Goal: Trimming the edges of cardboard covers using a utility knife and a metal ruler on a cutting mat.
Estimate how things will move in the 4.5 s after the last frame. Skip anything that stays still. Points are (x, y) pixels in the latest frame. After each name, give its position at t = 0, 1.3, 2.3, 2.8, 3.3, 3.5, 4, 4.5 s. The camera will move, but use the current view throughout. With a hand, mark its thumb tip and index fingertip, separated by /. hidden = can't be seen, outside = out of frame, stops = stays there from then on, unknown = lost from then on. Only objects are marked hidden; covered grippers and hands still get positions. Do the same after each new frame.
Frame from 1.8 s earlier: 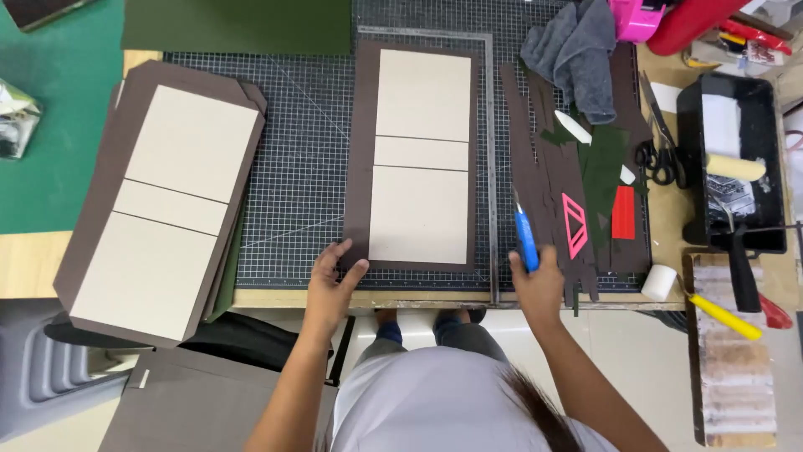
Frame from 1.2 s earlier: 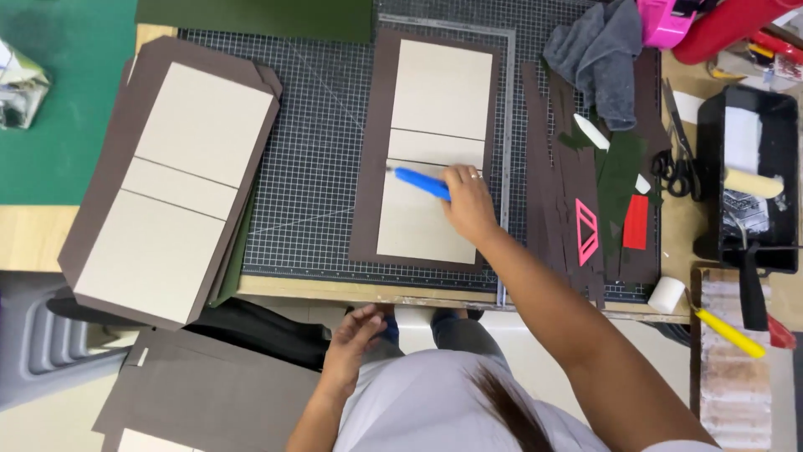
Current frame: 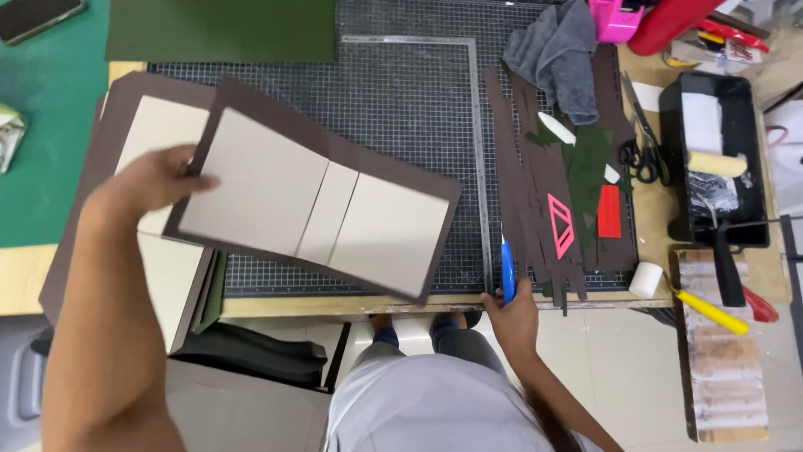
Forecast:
brown cover with cream cardboard panels: (321, 206) (415, 158) stops
blue utility knife: (507, 269) (529, 255) (534, 255) (491, 275) (479, 274) (487, 270) (494, 143) (490, 118)
L-shaped metal ruler: (482, 161) (493, 161) (483, 152) (465, 157) (461, 159) (461, 158) (462, 165) (463, 166)
left hand: (215, 183)/(216, 164) (418, 184)/(400, 153) (465, 138)/(455, 110) (473, 146)/(467, 113) (466, 151)/(462, 114) stops
right hand: (484, 296)/(505, 294) (506, 278)/(534, 278) (494, 279)/(522, 268) (470, 295)/(488, 286) (459, 296)/(478, 286) (460, 287)/(481, 285) (476, 158)/(484, 162) (475, 135)/(481, 137)

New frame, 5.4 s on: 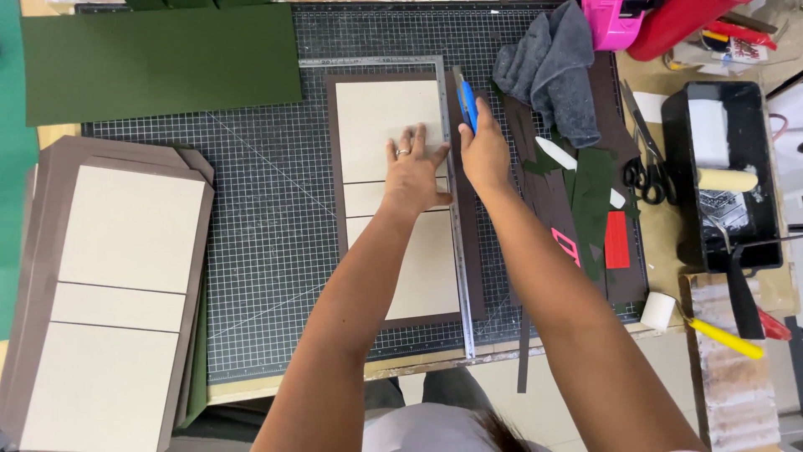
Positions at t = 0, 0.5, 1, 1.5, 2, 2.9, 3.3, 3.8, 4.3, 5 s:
blue utility knife: (468, 103) (454, 100) (455, 133) (464, 226) (466, 290) (480, 240) (510, 217) (482, 127) (495, 154) (465, 109)
long brown offcut strip: hidden hidden hidden hidden (466, 205) (468, 207) (487, 202) (468, 182) (473, 196) (468, 201)
left hand: (452, 202)/(447, 147) (451, 202)/(446, 147) (452, 203)/(447, 146) (450, 203)/(447, 147) (449, 202)/(448, 146) (448, 204)/(447, 149) (448, 203)/(447, 150) (449, 202)/(446, 150) (447, 144)/(454, 118) (444, 142)/(444, 104)
right hand: (464, 123)/(480, 100) (453, 127)/(465, 93) (455, 160)/(465, 126) (464, 257)/(475, 222) (464, 324)/(478, 284) (474, 267)/(491, 234) (500, 242)/(516, 209) (471, 148)/(491, 115) (477, 177)/(506, 142) (464, 139)/(470, 95)

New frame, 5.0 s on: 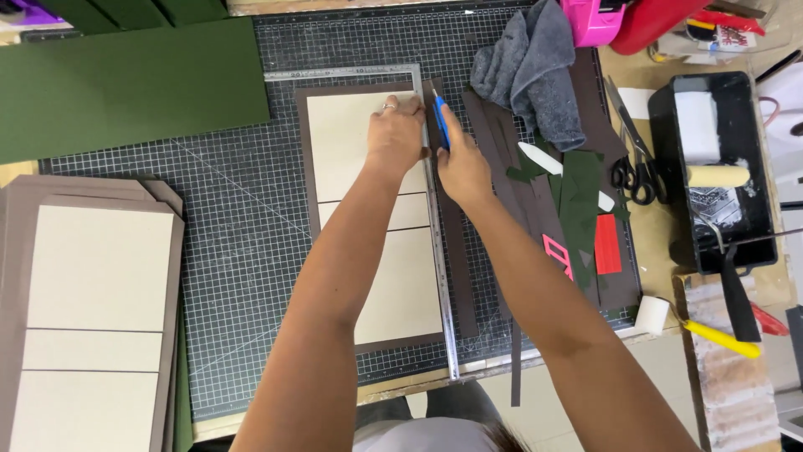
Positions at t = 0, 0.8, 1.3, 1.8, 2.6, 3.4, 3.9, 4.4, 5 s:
brown cover with cream cardboard panels: (373, 213) (373, 213) (373, 213) (373, 213) (375, 213) (309, 318) (309, 322) (309, 317) (307, 316)
blue utility knife: (442, 119) (428, 118) (444, 137) (484, 206) (593, 256) (594, 238) (457, 220) (477, 262) (466, 294)
L-shaped metal ruler: (434, 217) (432, 217) (433, 217) (434, 220) (487, 258) stops
pink corner-cutting template: (558, 256) (558, 256) (558, 256) (558, 256) (551, 249) (555, 254) (430, 245) stops
long brown offcut strip: (452, 213) (452, 213) (452, 213) (468, 218) (481, 217) stops
left hand: (424, 150)/(422, 111) (423, 158)/(417, 111) (421, 156)/(418, 113) (424, 156)/(417, 106) (434, 207)/(428, 189) (384, 335)/(381, 322) (433, 270)/(427, 237) (436, 261)/(432, 238) (434, 261)/(433, 237)
right hand: (443, 150)/(446, 105) (425, 151)/(428, 109) (450, 167)/(448, 126) (483, 235)/(487, 192) (555, 275)/(588, 277) (572, 264)/(594, 258) (443, 252)/(462, 241) (467, 285)/(480, 271) (464, 320)/(472, 277)

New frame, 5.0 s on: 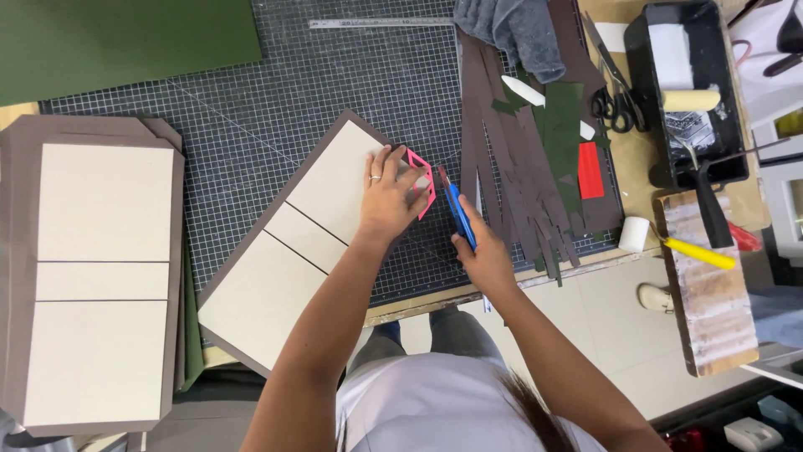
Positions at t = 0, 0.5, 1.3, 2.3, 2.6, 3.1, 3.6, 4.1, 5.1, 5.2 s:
blue utility knife: (458, 212) (446, 211) (474, 222) (485, 155) (499, 168) (439, 195) (455, 210) (457, 259) (520, 243) (525, 231)
pink corner-cutting template: (422, 182) (422, 182) (421, 183) (472, 191) (476, 205) (425, 233) (425, 237) (425, 236) (424, 241) (424, 243)
left hand: (427, 193)/(425, 169) (427, 194)/(425, 170) (427, 194)/(426, 168) (269, 351)/(230, 326) (207, 300)/(172, 268) (401, 250)/(396, 222) (436, 245)/(425, 219) (435, 245)/(426, 219) (428, 255)/(415, 223) (404, 279)/(393, 254)
right hand: (457, 236)/(463, 196) (446, 241)/(450, 199) (474, 255)/(476, 212) (484, 184)/(496, 177) (484, 204)/(506, 187) (436, 226)/(448, 205) (446, 233)/(456, 222) (460, 283)/(453, 241) (518, 270)/(524, 226) (515, 257)/(539, 218)

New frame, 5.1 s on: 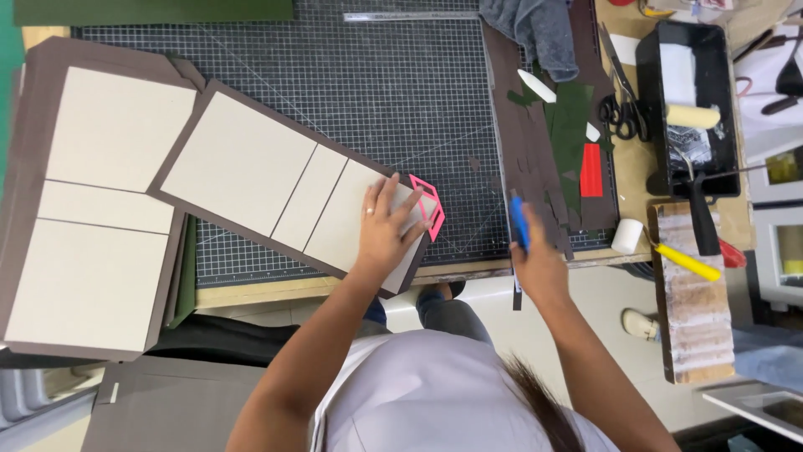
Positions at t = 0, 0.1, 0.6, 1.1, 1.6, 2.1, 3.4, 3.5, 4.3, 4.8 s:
brown cover with cream cardboard panels: (306, 197) (306, 199) (306, 199) (314, 180) (323, 227) (310, 205) (298, 199) (299, 199) (301, 199) (305, 208)
blue utility knife: (519, 220) (525, 210) (433, 177) (470, 155) (498, 147) (455, 150) (445, 215) (443, 213) (490, 246) (451, 172)
pink corner-cutting template: (428, 206) (428, 205) (424, 209) (458, 187) (471, 179) (434, 181) (429, 177) (429, 177) (428, 179) (424, 182)
left hand: (430, 222)/(421, 189) (404, 239)/(397, 212) (374, 291)/(376, 301) (358, 250)/(347, 242) (244, 261)/(251, 227) (365, 194)/(371, 164) (426, 195)/(436, 172) (427, 195)/(436, 172) (429, 196)/(437, 175) (228, 298)/(189, 290)
right hand: (515, 245)/(526, 204) (514, 234)/(540, 199) (434, 203)/(445, 187) (471, 180)/(482, 166) (481, 177)/(501, 162) (442, 183)/(460, 167) (434, 243)/(454, 203) (432, 242)/(452, 202) (482, 276)/(495, 233) (434, 188)/(452, 185)

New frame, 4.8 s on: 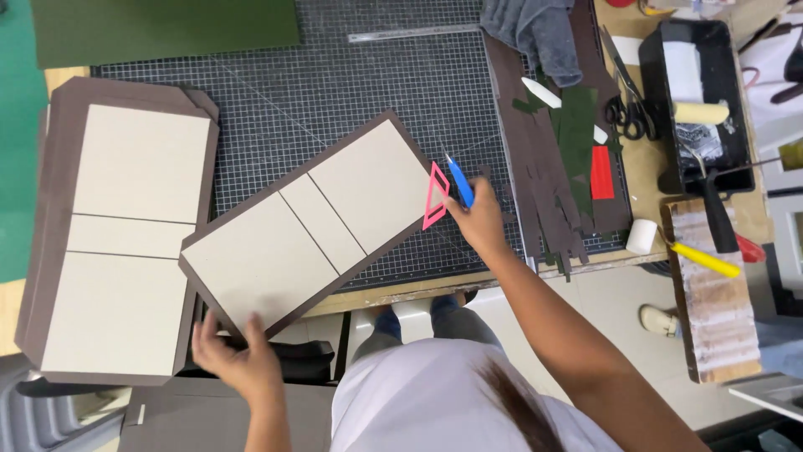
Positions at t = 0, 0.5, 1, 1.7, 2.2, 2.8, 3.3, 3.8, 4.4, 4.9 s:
brown cover with cream cardboard panels: (320, 226) (323, 220) (334, 189) (334, 191) (333, 192) (331, 190) (331, 192) (335, 194) (337, 185) (355, 155)
blue utility knife: (460, 182) (488, 182) (506, 201) (493, 197) (484, 237) (487, 261) (540, 252) (468, 188) (449, 200) (446, 206)
pink corner-cutting template: (435, 196) (477, 207) (493, 223) (450, 212) (450, 212) (448, 212) (451, 212) (457, 217) (451, 227) (450, 233)
left hand: (251, 319)/(214, 313) (235, 286)/(200, 267) (370, 196)/(348, 171) (458, 223)/(454, 197) (456, 222)/(453, 197) (455, 221)/(453, 196) (458, 222)/(455, 196) (319, 255)/(276, 243) (264, 170)/(218, 181) (330, 162)/(310, 151)
right hand: (444, 199)/(462, 195) (488, 207)/(498, 191) (505, 223)/(513, 206) (475, 217)/(490, 204) (478, 261)/(480, 215) (492, 290)/(485, 245) (537, 280)/(542, 235) (457, 210)/(480, 196) (457, 218)/(458, 201) (452, 224)/(453, 208)

